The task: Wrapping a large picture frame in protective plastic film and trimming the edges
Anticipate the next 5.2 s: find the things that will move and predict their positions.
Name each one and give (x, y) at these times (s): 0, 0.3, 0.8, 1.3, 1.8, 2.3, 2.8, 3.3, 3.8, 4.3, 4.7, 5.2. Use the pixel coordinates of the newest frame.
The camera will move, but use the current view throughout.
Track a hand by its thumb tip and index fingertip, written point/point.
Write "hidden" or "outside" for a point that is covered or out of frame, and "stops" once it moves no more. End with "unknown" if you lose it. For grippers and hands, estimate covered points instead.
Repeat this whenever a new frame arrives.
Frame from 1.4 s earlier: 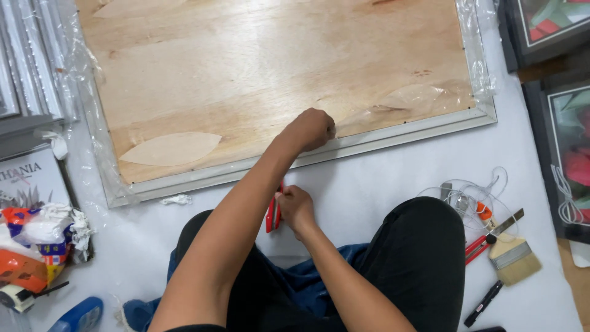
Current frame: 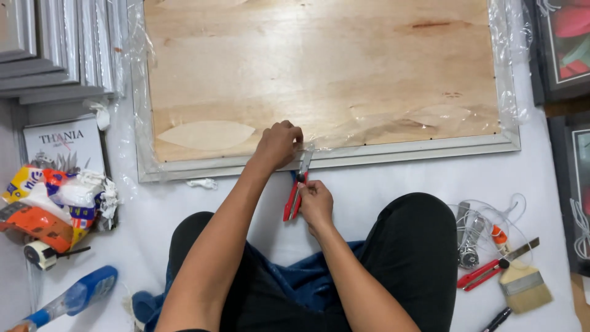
red utility knife: (298, 185) (300, 176) (283, 183) (272, 190) (264, 198) (273, 178) (255, 189) (249, 185) (250, 186) (244, 186) (239, 194) (226, 195)
clear plastic film: (327, 136) (329, 136) (330, 140) (333, 140) (330, 141) (317, 138) (313, 140) (314, 143) (314, 143) (314, 143) (309, 141) (307, 141)
left hand: (296, 143)/(297, 139) (301, 149)/(303, 141) (306, 145)/(308, 144) (309, 145)/(310, 143) (306, 148)/(308, 138) (253, 154)/(253, 148) (257, 151)/(259, 149) (261, 150)/(263, 144) (233, 160)/(231, 147) (231, 156)/(236, 158) (231, 155)/(234, 153) (231, 157)/(234, 154)
right hand: (300, 182)/(301, 183) (301, 177)/(300, 179) (288, 179)/(289, 181) (275, 186)/(278, 188) (267, 193)/(270, 193) (277, 187)/(280, 183) (258, 190)/(262, 186) (251, 190)/(255, 186) (253, 192)/(257, 186) (248, 191)/(252, 186) (241, 195)/(245, 190) (227, 200)/(233, 194)

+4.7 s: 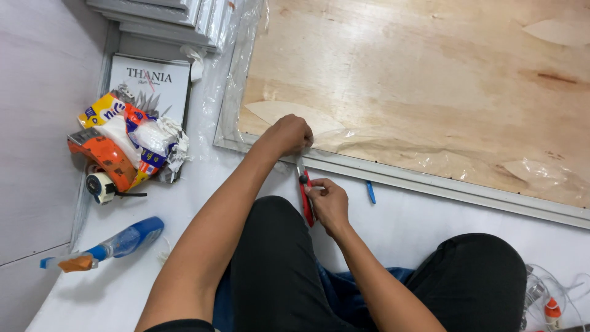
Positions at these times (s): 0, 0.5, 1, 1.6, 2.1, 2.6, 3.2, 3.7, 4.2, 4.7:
red utility knife: (304, 184) (290, 180) (298, 181) (275, 167) (258, 156) (255, 155) hidden hidden hidden (285, 233)
clear plastic film: (393, 153) (393, 153) (385, 142) (378, 138) (375, 137) (377, 133) (377, 130) (374, 130) (374, 126) (394, 140)
left hand: (307, 142)/(310, 141) (307, 145)/(310, 142) (284, 139)/(285, 134) (282, 136)/(284, 133) (280, 136)/(284, 130) (279, 134)/(284, 129) (280, 132)/(283, 125) (281, 131)/(283, 124) (278, 127)/(282, 120) (234, 99)/(223, 91)
right hand: (308, 186)/(311, 181) (290, 185)/(295, 182) (300, 188)/(304, 186) (276, 174)/(281, 175) (246, 157)/(251, 163) (233, 162)/(232, 162) (232, 162)/(233, 168) (229, 164)/(229, 172) (213, 173)/(216, 181) (290, 224)/(281, 223)

